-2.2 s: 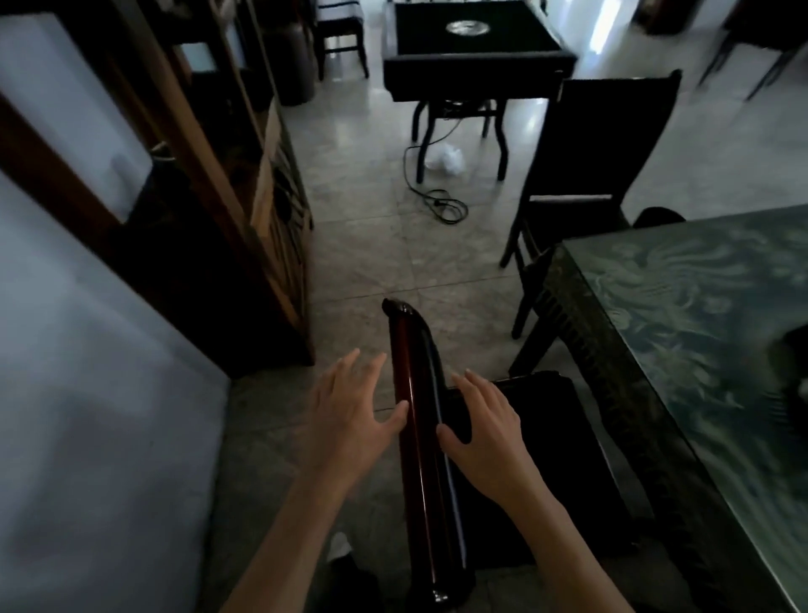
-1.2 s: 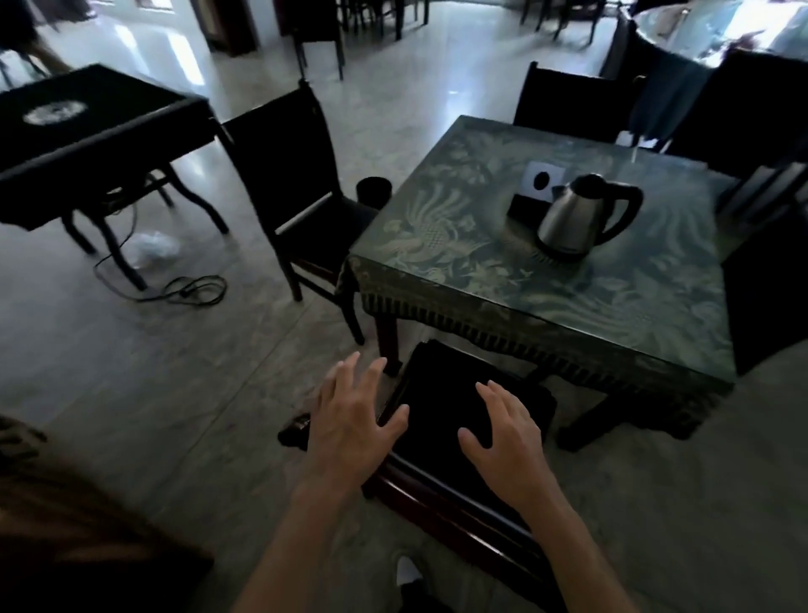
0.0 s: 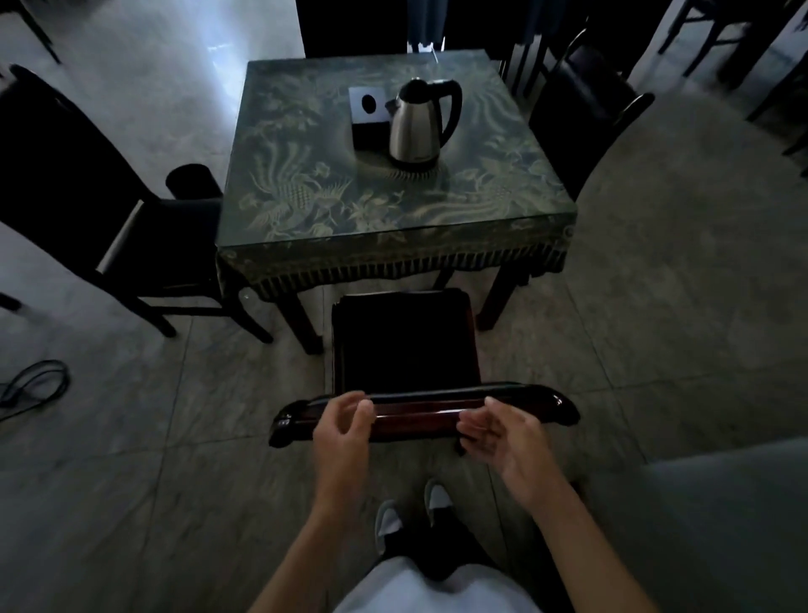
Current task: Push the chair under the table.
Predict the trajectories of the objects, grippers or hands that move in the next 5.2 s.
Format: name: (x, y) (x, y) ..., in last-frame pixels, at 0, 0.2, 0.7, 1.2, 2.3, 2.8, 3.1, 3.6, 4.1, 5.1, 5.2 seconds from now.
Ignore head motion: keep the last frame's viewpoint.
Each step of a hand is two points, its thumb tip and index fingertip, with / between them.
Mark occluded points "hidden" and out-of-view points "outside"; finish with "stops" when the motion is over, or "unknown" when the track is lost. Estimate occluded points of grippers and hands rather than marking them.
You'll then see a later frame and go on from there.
dark wooden chair: (410, 377) (410, 377) (410, 376) (409, 369) (411, 319) (410, 311) (410, 310) (415, 316) stops
left hand: (366, 402)/(368, 395) (358, 430)/(370, 440) (367, 402)/(370, 401) (370, 392)/(368, 389) (383, 304)/(375, 309) (382, 290)/(376, 297) (380, 286)/(377, 295) (404, 309)/(395, 317) (414, 274)/(387, 236) (158, 264)/(134, 241) (118, 263)/(97, 243)
right hand: (484, 403)/(474, 416) (480, 419)/(471, 436) (481, 387)/(469, 387) (472, 384)/(472, 381) (467, 295)/(471, 296) (464, 281)/(469, 284) (465, 275)/(467, 280) (459, 299)/(459, 317) (453, 282)/(463, 237) (197, 260)/(210, 220) (164, 260)/(178, 219)

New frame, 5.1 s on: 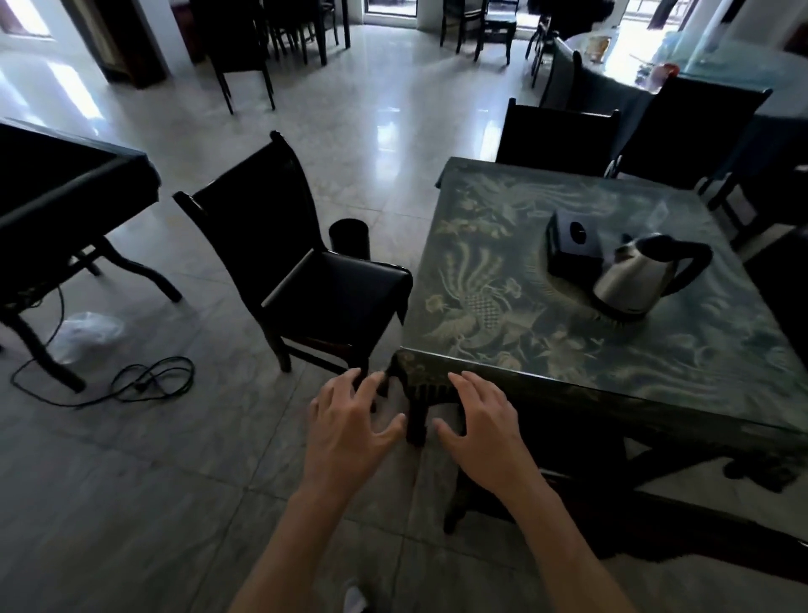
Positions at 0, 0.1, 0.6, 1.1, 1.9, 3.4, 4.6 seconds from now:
left hand: (401, 415)/(378, 373) (362, 401)/(341, 362) (246, 315)/(229, 286) (184, 225)/(172, 205) (121, 148)/(127, 138) (256, 112)/(281, 108) (261, 150)/(258, 156)
right hand: (434, 417)/(453, 368) (398, 402)/(419, 355) (286, 320)/(304, 284) (216, 233)/(234, 210) (146, 167)/(171, 151) (244, 114)/(269, 137) (224, 180)/(232, 191)

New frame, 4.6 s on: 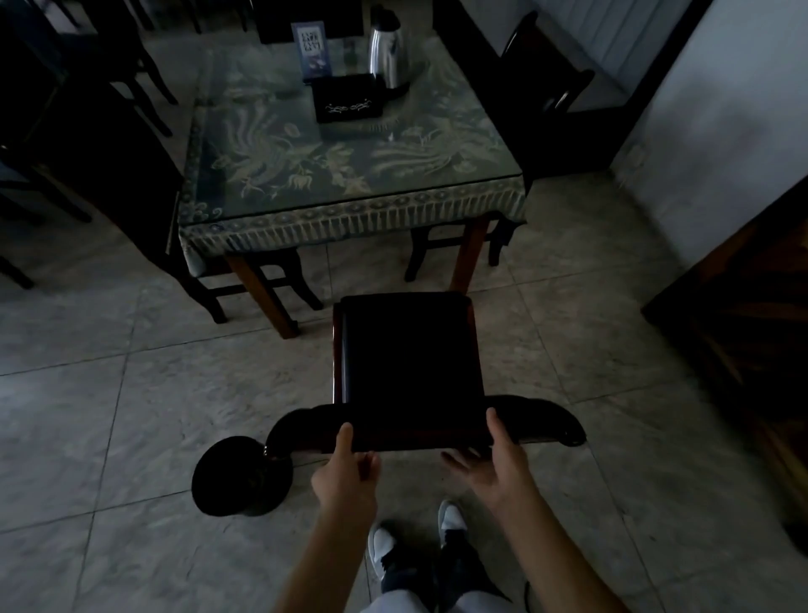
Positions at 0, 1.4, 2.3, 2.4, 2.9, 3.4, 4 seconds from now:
dark wooden chair: (410, 392) (401, 388) (384, 309) (382, 303) (377, 291) stops
left hand: (353, 428)/(357, 443) (353, 424)/(349, 424) (335, 296)/(332, 304) (334, 285)/(331, 293) (327, 262)/(323, 268) (328, 261)/(325, 269) (326, 253)/(327, 269)
right hand: (480, 415)/(467, 419) (469, 396)/(472, 389) (429, 279)/(436, 284) (426, 267)/(432, 274) (417, 249)/(422, 253) (417, 247)/(422, 251) (424, 239)/(418, 256)

